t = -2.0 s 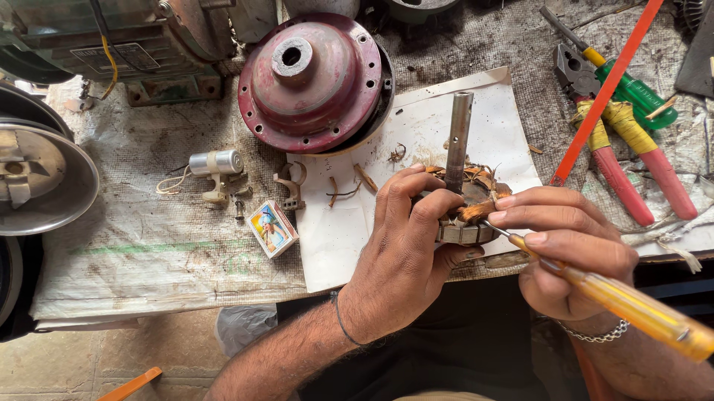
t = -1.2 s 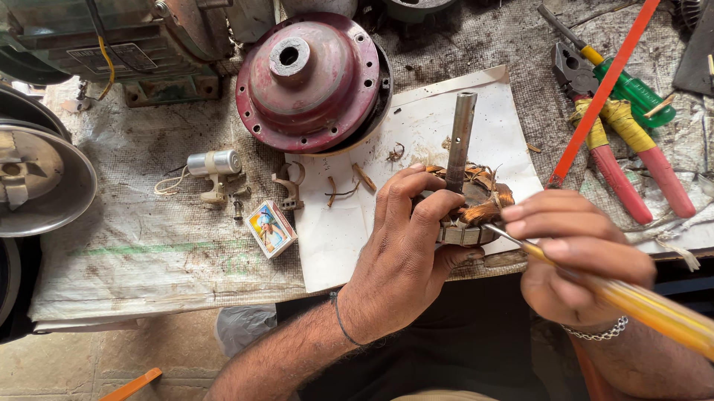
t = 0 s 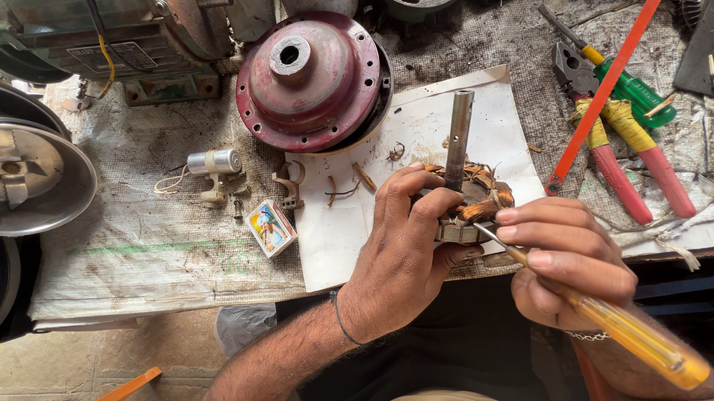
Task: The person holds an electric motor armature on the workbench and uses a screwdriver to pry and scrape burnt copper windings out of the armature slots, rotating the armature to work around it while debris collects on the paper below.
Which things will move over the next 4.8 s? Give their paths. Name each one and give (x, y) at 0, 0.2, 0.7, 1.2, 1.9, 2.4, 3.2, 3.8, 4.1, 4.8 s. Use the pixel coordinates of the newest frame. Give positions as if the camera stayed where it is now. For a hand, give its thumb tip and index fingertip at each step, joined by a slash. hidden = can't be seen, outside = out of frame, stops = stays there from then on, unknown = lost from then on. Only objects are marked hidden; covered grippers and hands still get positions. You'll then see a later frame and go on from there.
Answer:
yellow-handled screwdriver: (591, 306) (601, 294) (570, 306) (591, 290) (614, 285) (612, 259) (610, 272) (608, 283) (600, 299) (579, 303)
right hand: (529, 284)/(555, 253) (534, 283)/(554, 243) (512, 278)/(531, 245) (521, 272)/(541, 236) (551, 281)/(556, 239) (569, 266)/(563, 226) (557, 275)/(556, 233) (546, 283)/(549, 237) (525, 280)/(541, 244) (513, 257)/(529, 240)

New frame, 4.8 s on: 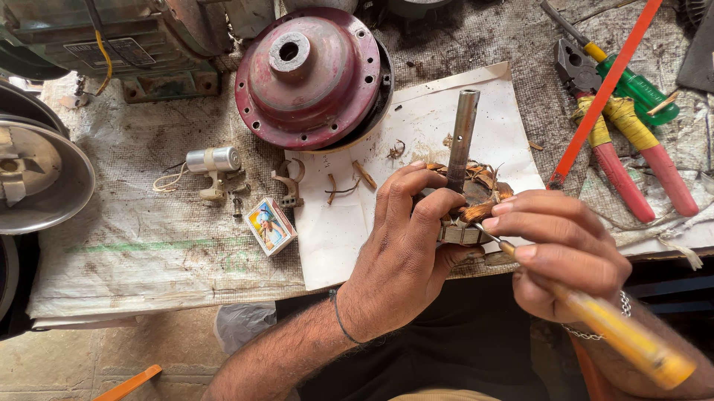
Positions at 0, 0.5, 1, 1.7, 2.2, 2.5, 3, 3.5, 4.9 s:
yellow-handled screwdriver: (582, 305) (614, 261) (613, 252) (607, 289) (556, 295) (596, 268) (554, 283) (573, 262) (558, 270)
left hand: (461, 252)/(459, 195) (455, 236)/(440, 170) (447, 236)/(445, 190) (451, 243)/(452, 196) (450, 240)/(448, 192) (446, 245)/(454, 198) (446, 245)/(459, 200) (451, 240)/(461, 197) (447, 246)/(459, 200)
right hand: (515, 259)/(531, 241) (558, 243)/(567, 213) (568, 255)/(569, 212) (546, 277)/(560, 236) (503, 265)/(529, 241) (545, 261)/(554, 226) (504, 241)/(517, 224) (519, 237)/(528, 209) (504, 241)/(514, 218)

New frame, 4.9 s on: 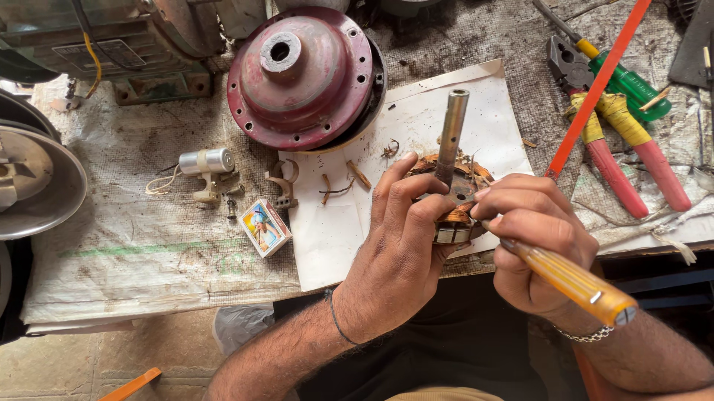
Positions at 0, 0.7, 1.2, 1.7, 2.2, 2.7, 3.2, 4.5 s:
yellow-handled screwdriver: (551, 267) (542, 274) (538, 275) (585, 266) (569, 255) (555, 260) (572, 233) (585, 295)
right hand: (498, 239)/(507, 217) (491, 262)/(499, 226) (491, 253)/(505, 232) (539, 252)/(549, 221) (520, 249)/(536, 221) (504, 248)/(515, 221) (525, 230)/(529, 203) (532, 276)/(562, 243)

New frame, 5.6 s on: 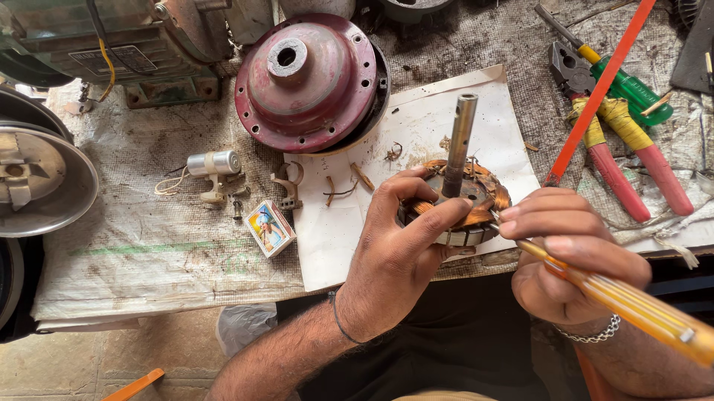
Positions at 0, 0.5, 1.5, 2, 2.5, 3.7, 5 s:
yellow-handled screwdriver: (608, 292) (609, 291) (613, 235) (617, 226) (554, 298) (599, 268) (531, 301)
left hand: (442, 251)/(464, 205) (447, 250)/(463, 202) (448, 252)/(471, 204) (443, 247)/(471, 199) (441, 247)/(462, 189) stops
right hand: (546, 272)/(563, 238) (554, 277)/(571, 243) (560, 239)/(568, 204) (569, 238)/(571, 197) (509, 258)/(535, 244) (549, 259)/(561, 225) (483, 276)/(499, 253)

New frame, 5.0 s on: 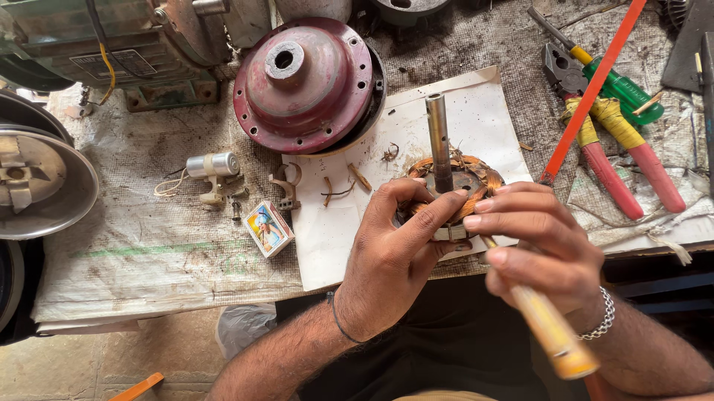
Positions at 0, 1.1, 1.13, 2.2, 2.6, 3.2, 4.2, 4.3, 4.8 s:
yellow-handled screwdriver: (529, 299) (586, 210) (586, 212) (585, 245) (593, 209) (601, 220) (597, 233) (597, 235) (572, 252)
left hand: (435, 245)/(459, 192) (432, 229)/(423, 174) (435, 230)/(424, 175) (429, 229)/(416, 162) (432, 231)/(418, 159) (436, 232)/(423, 161) (433, 230)/(425, 169) (433, 230)/(425, 171) (429, 229)/(419, 171)
right hand: (481, 274)/(497, 251) (530, 205)/(547, 189) (530, 208)/(546, 190) (535, 237)/(551, 211) (558, 228)/(556, 193) (560, 233)/(559, 197) (538, 220)/(554, 197) (536, 224)/(549, 204) (525, 234)/(539, 210)

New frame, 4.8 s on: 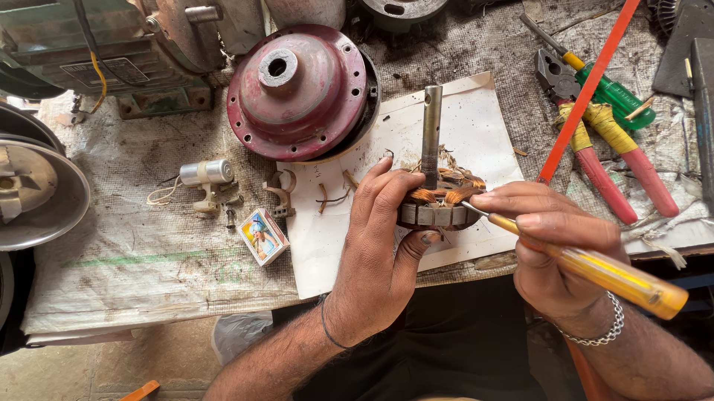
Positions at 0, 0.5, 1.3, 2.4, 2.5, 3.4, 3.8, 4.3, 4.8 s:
motor armature with copper windings and shaft: (435, 192) (438, 193) (443, 199) (446, 202) (445, 205) (447, 211) (446, 211) (446, 207) (443, 203)
yellow-handled screwdriver: (573, 258) (599, 224) (596, 255) (605, 244) (604, 245) (605, 254) (584, 257) (558, 278) (555, 248)
left hand: (429, 235)/(418, 177) (435, 237)/(421, 174) (449, 248)/(438, 189) (450, 257)/(447, 201) (452, 263)/(449, 206) (454, 270)/(453, 214) (454, 270)/(450, 214) (446, 262)/(452, 209) (445, 255)/(448, 206)
right hand: (526, 241)/(540, 216) (558, 228)/(555, 200) (559, 255)/(567, 223) (560, 250)/(576, 210) (558, 250)/(572, 213) (544, 245)/(555, 213) (529, 257)/(537, 220) (509, 256)/(517, 230) (505, 241)/(515, 215)

